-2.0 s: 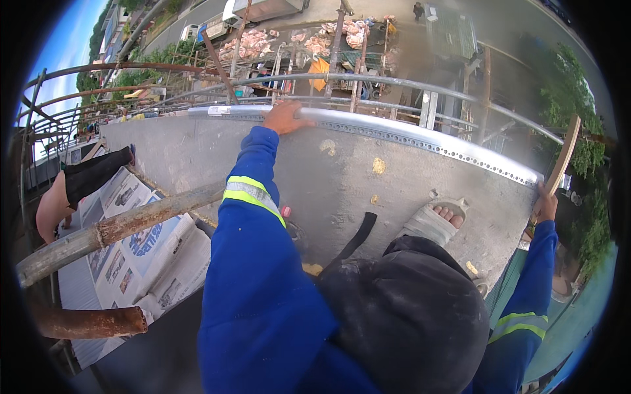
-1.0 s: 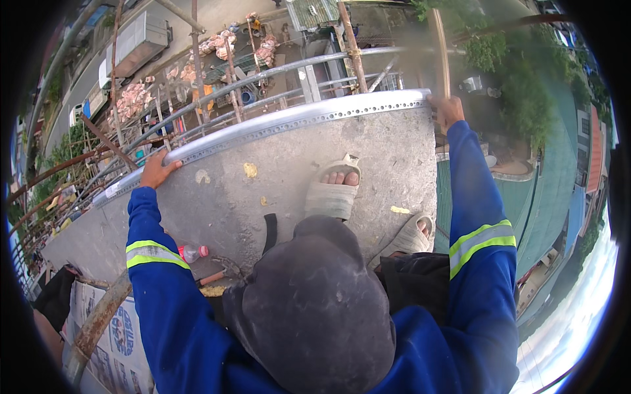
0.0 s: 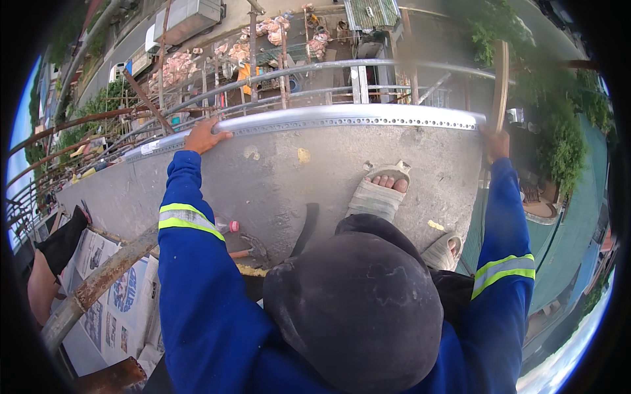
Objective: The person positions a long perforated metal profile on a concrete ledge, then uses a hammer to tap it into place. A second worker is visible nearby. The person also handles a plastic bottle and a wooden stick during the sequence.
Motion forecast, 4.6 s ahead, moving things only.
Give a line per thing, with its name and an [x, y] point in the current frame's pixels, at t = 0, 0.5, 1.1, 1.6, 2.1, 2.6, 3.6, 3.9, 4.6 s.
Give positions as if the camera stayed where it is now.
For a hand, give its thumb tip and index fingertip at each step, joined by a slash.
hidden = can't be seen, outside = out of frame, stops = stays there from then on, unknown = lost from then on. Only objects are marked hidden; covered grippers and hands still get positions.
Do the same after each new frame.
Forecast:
long perforated metal profile: [311, 117] [265, 123] [264, 122] [262, 122] [264, 124] [265, 124] [279, 85] [266, 71] [295, 180]
flat wooden stick: [499, 97] [499, 94] [498, 92] [498, 92] [498, 88] [498, 90] [502, 90] [522, 74] [501, 126]
left hand: [229, 136]/[216, 119] [236, 134]/[223, 117] [237, 133]/[222, 119] [234, 133]/[222, 117] [234, 128]/[219, 115] [235, 125]/[219, 112] [311, 83]/[296, 66] [271, 82]/[256, 64] [271, 149]/[260, 128]
right hand: [480, 125]/[482, 126] [484, 126]/[485, 126] [484, 126]/[486, 125] [484, 125]/[486, 125] [485, 119]/[488, 119] [485, 117]/[490, 118] [486, 118]/[489, 121] [500, 108]/[500, 102] [487, 170]/[487, 163]

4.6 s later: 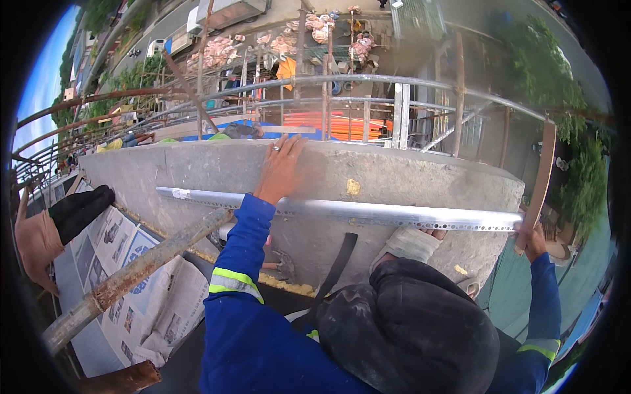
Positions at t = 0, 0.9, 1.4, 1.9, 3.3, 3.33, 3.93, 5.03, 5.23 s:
long perforated metal profile: [340, 211] [366, 204] [310, 207] [272, 206] [239, 198] stops
flat wooden stick: [540, 183] [535, 173] [496, 162] [444, 143] [276, 184] [276, 186] [281, 214] [277, 218] [277, 218]
claw hammer: [269, 265] [269, 265] [269, 265] [269, 265] [269, 265] [269, 265] [231, 274] [310, 211] [423, 193]
left hand: [318, 172]/[309, 147] [371, 215]/[374, 188] [343, 201]/[358, 184] [161, 255]/[141, 278] [131, 282]/[130, 266] [142, 283]/[144, 267] [274, 267]/[269, 259] [315, 206]/[308, 191] [324, 218]/[318, 203]
right hand: [518, 225]/[519, 216] [516, 216]/[516, 211] [517, 207]/[517, 193] [479, 187]/[481, 175] [321, 188]/[306, 172] [320, 191]/[306, 174] [323, 224]/[305, 203] [332, 238]/[348, 224] [402, 221]/[426, 220]

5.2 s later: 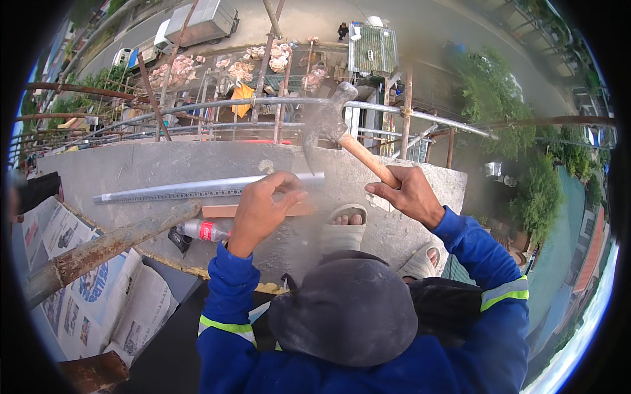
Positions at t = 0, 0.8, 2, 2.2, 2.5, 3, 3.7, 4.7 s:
claw hammer: [380, 170] [295, 158] [300, 157] [301, 154] [315, 159] [324, 154] [344, 164] [342, 171]
left hand: [298, 191]/[292, 181] [233, 134]/[235, 142] [234, 135]/[234, 144] [233, 135]/[233, 144] [233, 135]/[234, 144] [232, 136]/[233, 144] stops
right hand: [365, 190]/[385, 192] [300, 168]/[310, 170] [299, 166]/[311, 173] [300, 164]/[312, 172] [314, 166]/[326, 176] [323, 164]/[334, 173] [340, 170]/[352, 184] [338, 182]/[348, 190]

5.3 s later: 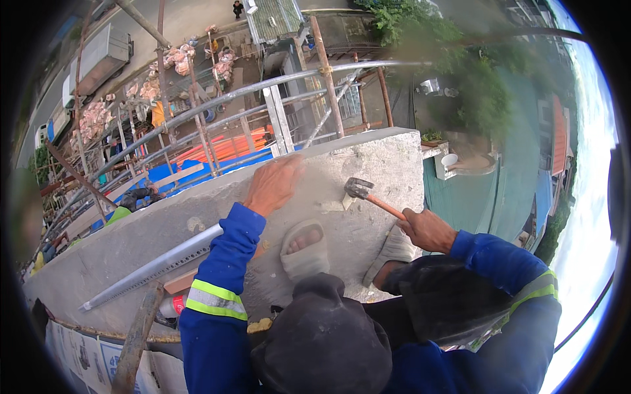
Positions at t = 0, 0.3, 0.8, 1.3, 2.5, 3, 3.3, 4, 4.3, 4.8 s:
claw hammer: [397, 214] [402, 217] [380, 192] [184, 195] [197, 198] [193, 196] [199, 194] [213, 194] [227, 185] [243, 188]
left hand: [301, 171]/[299, 159] [358, 159]/[360, 143] [169, 212]/[171, 204] [120, 222]/[119, 223] stops
right hand: [398, 226]/[408, 221] [409, 229]/[416, 224] [379, 200]/[383, 194] [191, 208]/[196, 199] [196, 207]/[206, 199] [191, 204]/[202, 197] [198, 205]/[210, 198] [212, 204]/[224, 197] [226, 199]/[239, 191] [243, 198]/[255, 191]

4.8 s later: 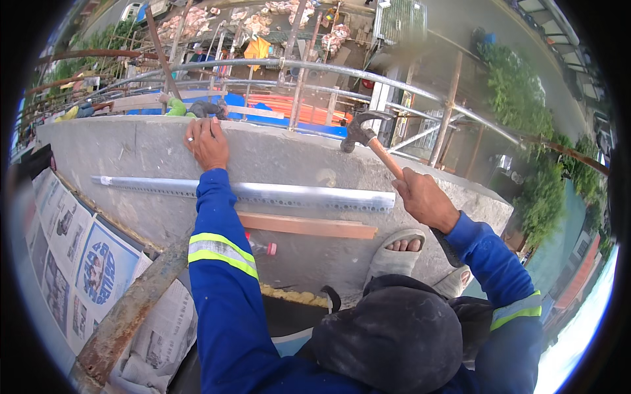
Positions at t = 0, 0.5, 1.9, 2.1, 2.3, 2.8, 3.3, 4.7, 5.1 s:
claw hammer: [399, 174] [410, 179] [453, 221] [452, 218] [453, 218] [455, 208] [424, 170] [207, 114] [203, 118]
left hand: [215, 121]/[210, 121] [214, 121]/[210, 121] [225, 129]/[220, 124] [210, 124]/[205, 123] [242, 134]/[238, 130] [223, 244]/[197, 231] [90, 380]/[63, 345] [100, 393]/[84, 376] outside/[84, 376]
right hand: [396, 183]/[406, 183] [407, 190]/[416, 192] [450, 228]/[455, 233] [451, 228]/[455, 233] [451, 229]/[457, 231] [454, 221]/[460, 223] [420, 183]/[429, 179] [198, 122]/[204, 119] [196, 129]/[205, 128]

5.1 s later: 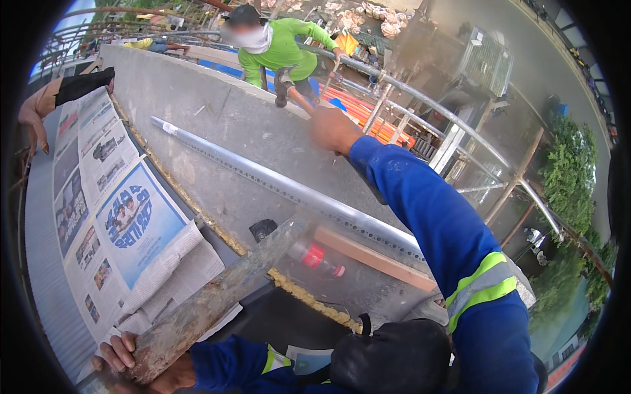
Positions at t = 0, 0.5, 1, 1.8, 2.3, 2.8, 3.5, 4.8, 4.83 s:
claw hammer: [319, 118] [326, 117] [327, 116] [342, 130] [345, 130] [353, 131] [360, 133] [368, 153] [369, 148]
right hand: [309, 127]/[318, 128] [320, 132]/[323, 125] [323, 130]/[331, 133] [332, 130]/[344, 135] [335, 136]/[347, 141] [343, 142]/[355, 146] [349, 136]/[361, 144] [357, 151]/[368, 153] [357, 153]/[368, 157]

